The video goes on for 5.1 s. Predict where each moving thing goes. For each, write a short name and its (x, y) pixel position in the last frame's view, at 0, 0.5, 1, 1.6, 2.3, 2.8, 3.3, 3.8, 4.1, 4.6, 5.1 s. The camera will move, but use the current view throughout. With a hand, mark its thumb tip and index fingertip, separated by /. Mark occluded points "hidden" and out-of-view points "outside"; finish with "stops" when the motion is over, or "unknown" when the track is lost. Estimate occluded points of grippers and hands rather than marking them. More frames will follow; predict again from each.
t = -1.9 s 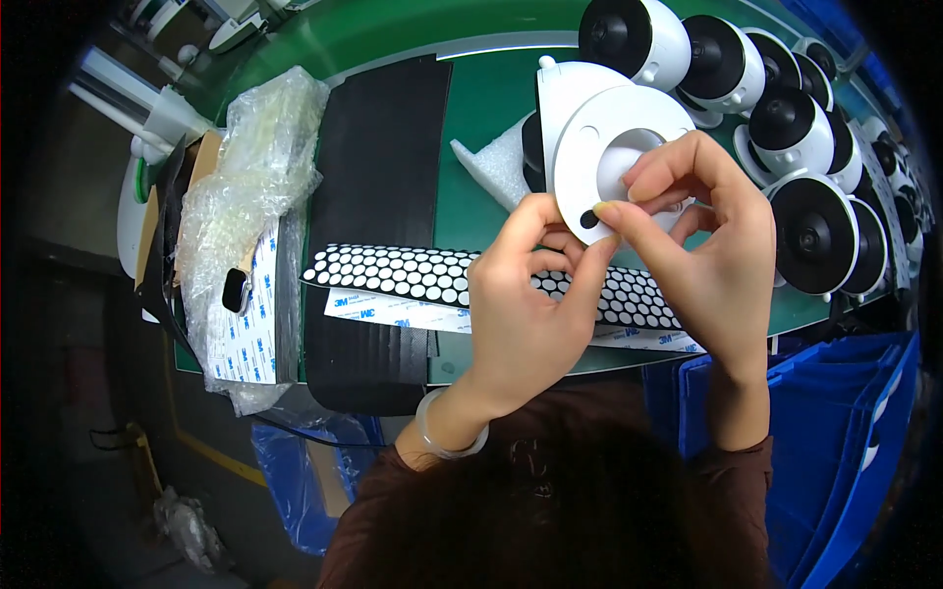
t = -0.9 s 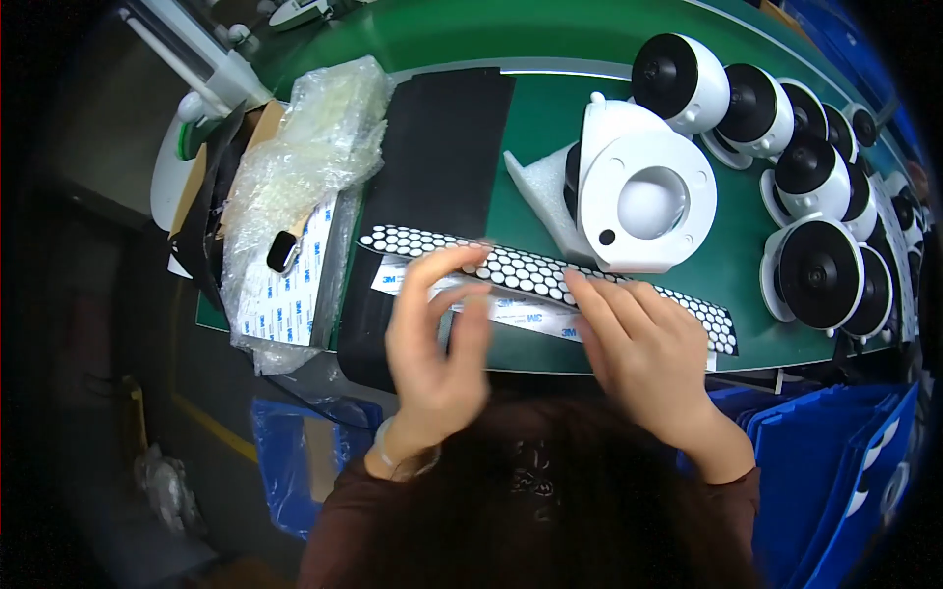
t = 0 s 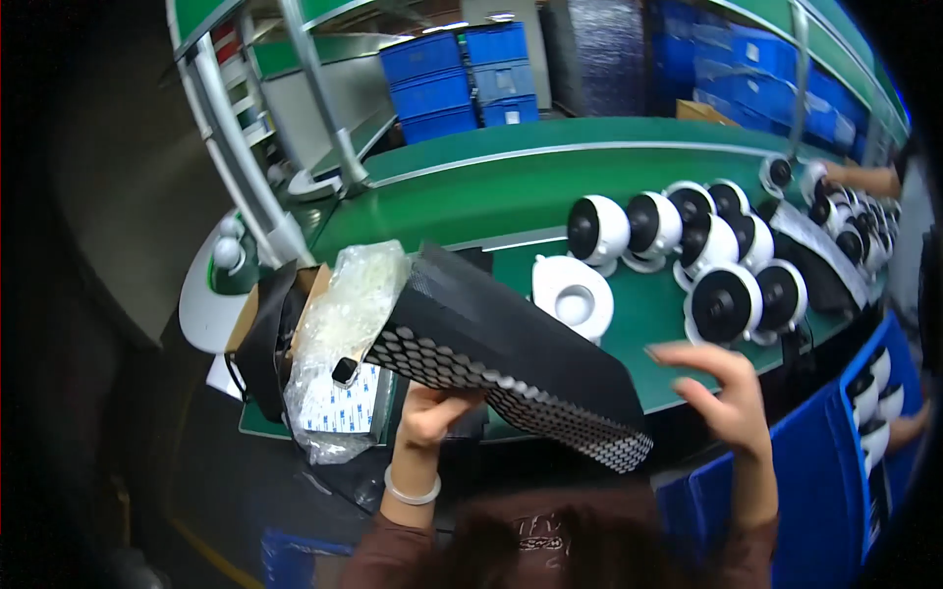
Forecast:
black sheet of adhesive dot pads: (508, 361) (590, 393) (537, 391) (595, 421) (579, 415) (578, 405) (579, 405) (570, 406) (583, 406) (585, 396) (582, 396)
left hand: (465, 398)/(465, 363) (525, 333)/(502, 241) (461, 297)/(465, 284) (541, 369)/(541, 354) (557, 382)/(564, 394) (556, 380)/(560, 388) (560, 376)/(562, 385) (554, 375)/(564, 386) (547, 367)/(554, 368) (561, 358)/(564, 361) (561, 356)/(563, 359)
right hand: (665, 404)/(652, 365) (595, 397)/(579, 358) (637, 546)/(606, 538) (688, 409)/(682, 387) (591, 391)/(592, 375) (584, 387)/(589, 373) (588, 384)/(591, 370) (582, 398)/(583, 385) (626, 321)/(626, 320) (609, 322)/(612, 321) (607, 325)/(613, 326)

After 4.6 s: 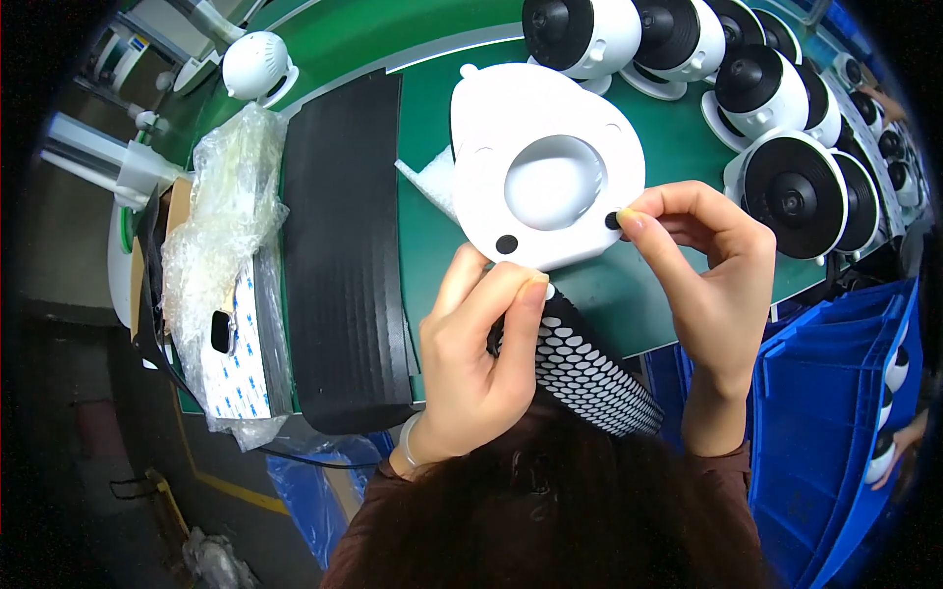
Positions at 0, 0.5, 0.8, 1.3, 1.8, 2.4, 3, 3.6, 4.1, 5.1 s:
black sheet of adhesive dot pads: (578, 365) (574, 369) (559, 380) (529, 403) (537, 405) (538, 396) (555, 362) (541, 377) (532, 394) (539, 398)
left hand: (531, 286)/(537, 289) (530, 286)/(534, 287) (483, 315)/(490, 314) (486, 337)/(485, 343) (493, 331)/(487, 338) (483, 321)/(483, 332) (497, 274)/(495, 272) (465, 311)/(468, 314) (495, 344)/(482, 342) (500, 332)/(485, 337)
right hand: (631, 215)/(634, 211) (626, 220)/(636, 219) (677, 211)/(701, 163) (548, 365)/(555, 343) (546, 357)/(558, 346) (549, 351)/(560, 343) (637, 144)/(636, 145) (673, 166)/(675, 110) (549, 356)/(560, 339) (549, 335)/(563, 328)

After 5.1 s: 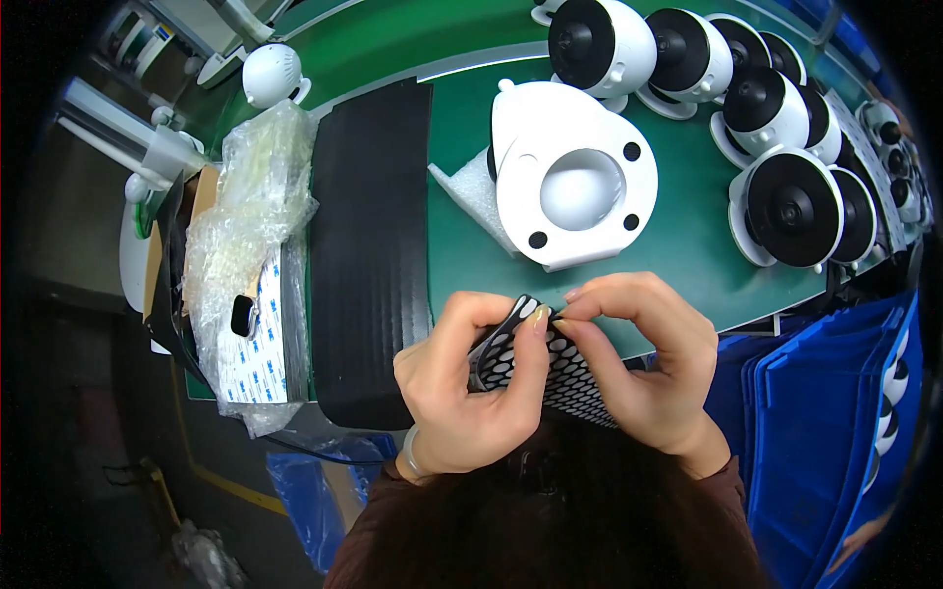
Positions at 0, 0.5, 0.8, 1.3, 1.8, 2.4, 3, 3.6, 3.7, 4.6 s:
small white round fan with black grille: (573, 174) (559, 166) (556, 163) (543, 161) (483, 35) outside outside stops
black sheet of adhesive dot pads: (564, 377) (579, 351) (580, 344) (579, 342) (512, 376) (482, 364) (484, 370) (566, 366) (574, 365) (537, 378)
small white round fan with black grille: (274, 77) (274, 77) (274, 77) (274, 77) (274, 77) (274, 77) outside (550, 173) (565, 176) (561, 177)
left hand: (532, 315)/(519, 318) (539, 263)/(524, 255) (552, 250)/(532, 239) (551, 251)/(534, 241) (426, 317)/(423, 310) (426, 332)/(424, 324) (425, 321)/(426, 321) (511, 260)/(506, 256) (504, 255)/(498, 252) (506, 309)/(480, 308)
right hand: (574, 322)/(588, 313) (597, 168)/(602, 152) (571, 170)/(579, 158) (579, 155)/(586, 134) outside (558, 47)/(561, 42) (389, 24)/outside (554, 121)/(505, 87) (549, 101)/(542, 92) (542, 331)/(555, 312)

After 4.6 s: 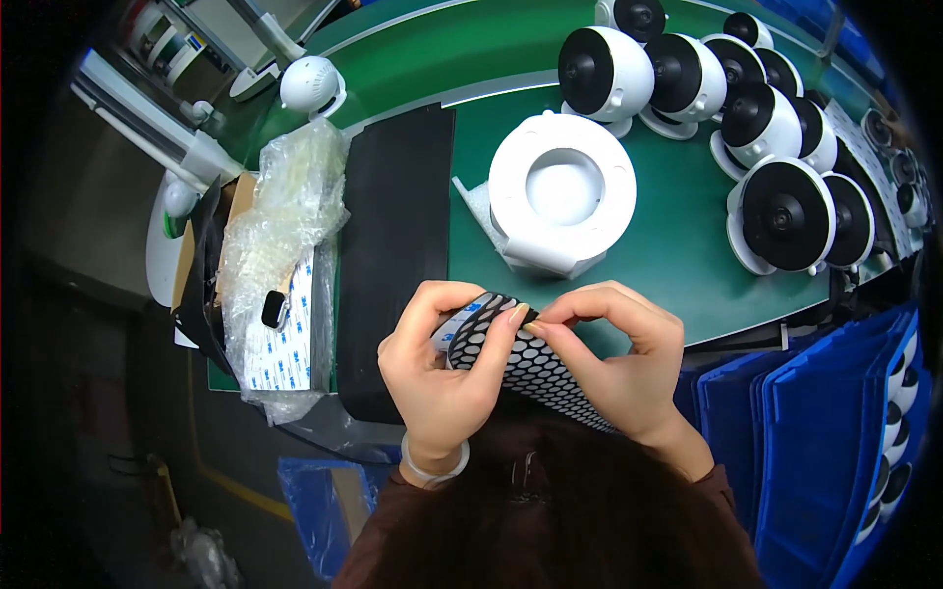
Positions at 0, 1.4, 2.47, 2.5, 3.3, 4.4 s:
black sheet of adhesive dot pads: (538, 368) (574, 340) (550, 337) (552, 338) (538, 361) (545, 344)
small white round fan with black grille: (560, 191) (580, 189) (570, 196) stops
left hand: (512, 306)/(489, 303) (548, 270)/(530, 253) (528, 285)/(506, 268) (521, 288)/(499, 273) (518, 321)/(473, 312) (520, 298)/(476, 295)
right hand: (545, 328)/(556, 311) (584, 217)/(589, 205) (582, 231)/(588, 213) (589, 242)/(596, 221) (560, 344)/(567, 329) (567, 335)/(572, 322)

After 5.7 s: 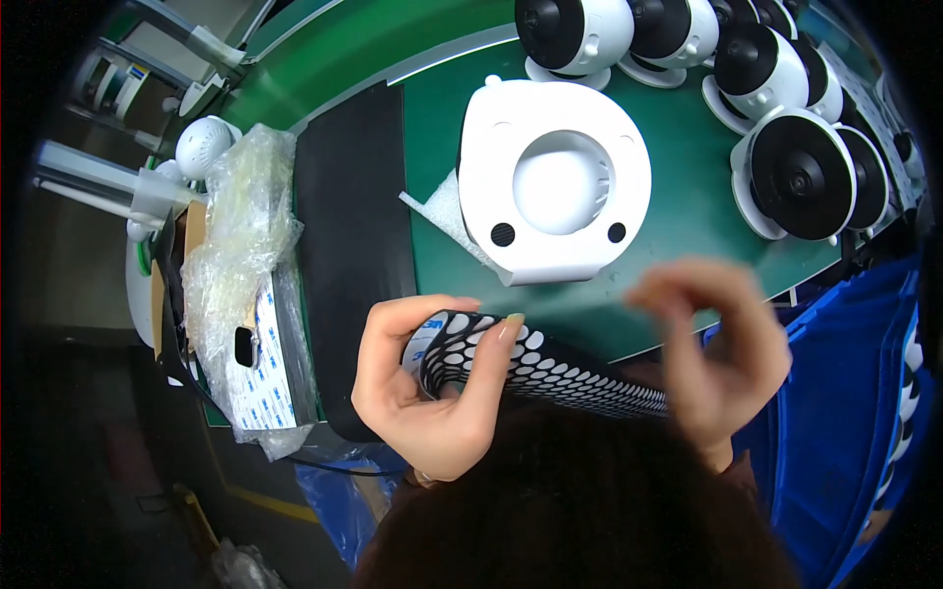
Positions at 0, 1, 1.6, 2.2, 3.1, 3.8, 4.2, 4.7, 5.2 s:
black sheet of adhesive dot pads: (545, 371) (554, 393) (569, 363) (571, 359) (547, 402) (559, 368) (546, 358) (545, 364) (560, 373)
left hand: (508, 319)/(464, 300) (512, 331)/(463, 331) (521, 290)/(465, 228) (522, 287)/(468, 223) (487, 342)/(421, 324) (516, 284)/(455, 198) (512, 284)/(465, 198) (509, 281)/(458, 199) (531, 301)/(477, 216)
right hand: (647, 294)/(663, 260) (576, 356)/(586, 341) (649, 135)/(643, 132) (641, 142)/(644, 129) (576, 362)/(588, 348) (584, 120)/(590, 110) (546, 122)/(559, 118) (527, 128)/(522, 116) (521, 155)/(529, 162)

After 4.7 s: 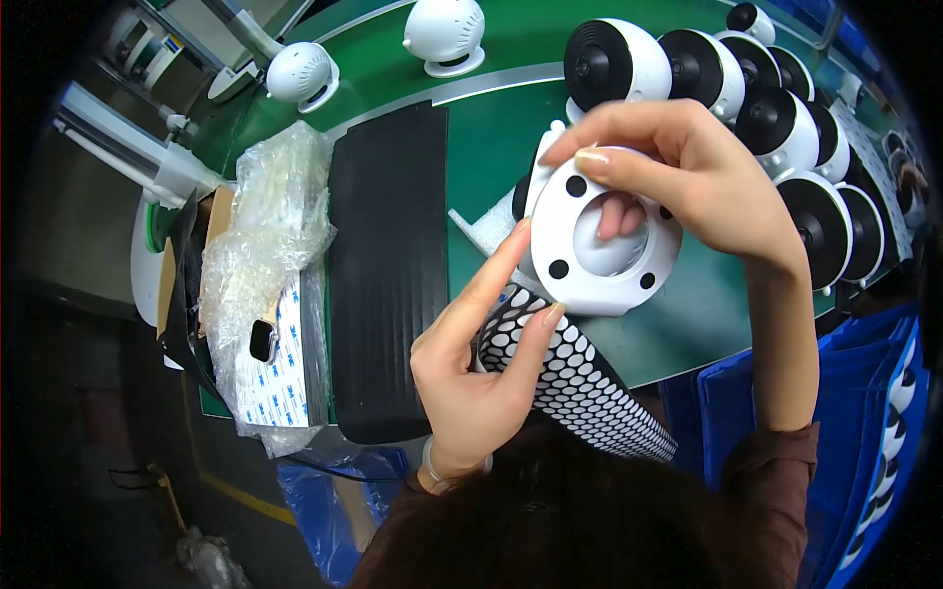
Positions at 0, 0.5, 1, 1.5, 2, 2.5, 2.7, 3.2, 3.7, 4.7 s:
black sheet of adhesive dot pads: (578, 383) (586, 393) (545, 400) (473, 408) (433, 395) (442, 393) (443, 390) (442, 386) (436, 388) (511, 412)
small white round fan with black grille: (598, 221) (604, 228) (593, 232) (272, 42) (323, 72) (343, 74) (344, 72) (343, 70) (351, 64) (351, 64)
small white round fan with black grille: (302, 75) (302, 75) (302, 75) (302, 75) (302, 75) (302, 75) (302, 75) (302, 75) (302, 75) (571, 213)
left hand: (550, 308)/(518, 230) (565, 328)/(528, 247) (477, 327)/(458, 300) (409, 353)/(392, 344) (413, 368)/(396, 357) (422, 373)/(403, 357) (422, 370)/(403, 356) (420, 370)/(399, 354) (421, 373)/(401, 354) (431, 319)/(412, 309)
right hand: (589, 178)/(580, 164) (581, 201)/(581, 205) (567, 233)/(535, 201) (292, 67)/(297, 61) (375, 85)/(368, 84) (374, 115)/(371, 107) (358, 117)/(364, 116) (349, 121)/(354, 119) (376, 50)/(377, 37) (590, 104)/(586, 135)

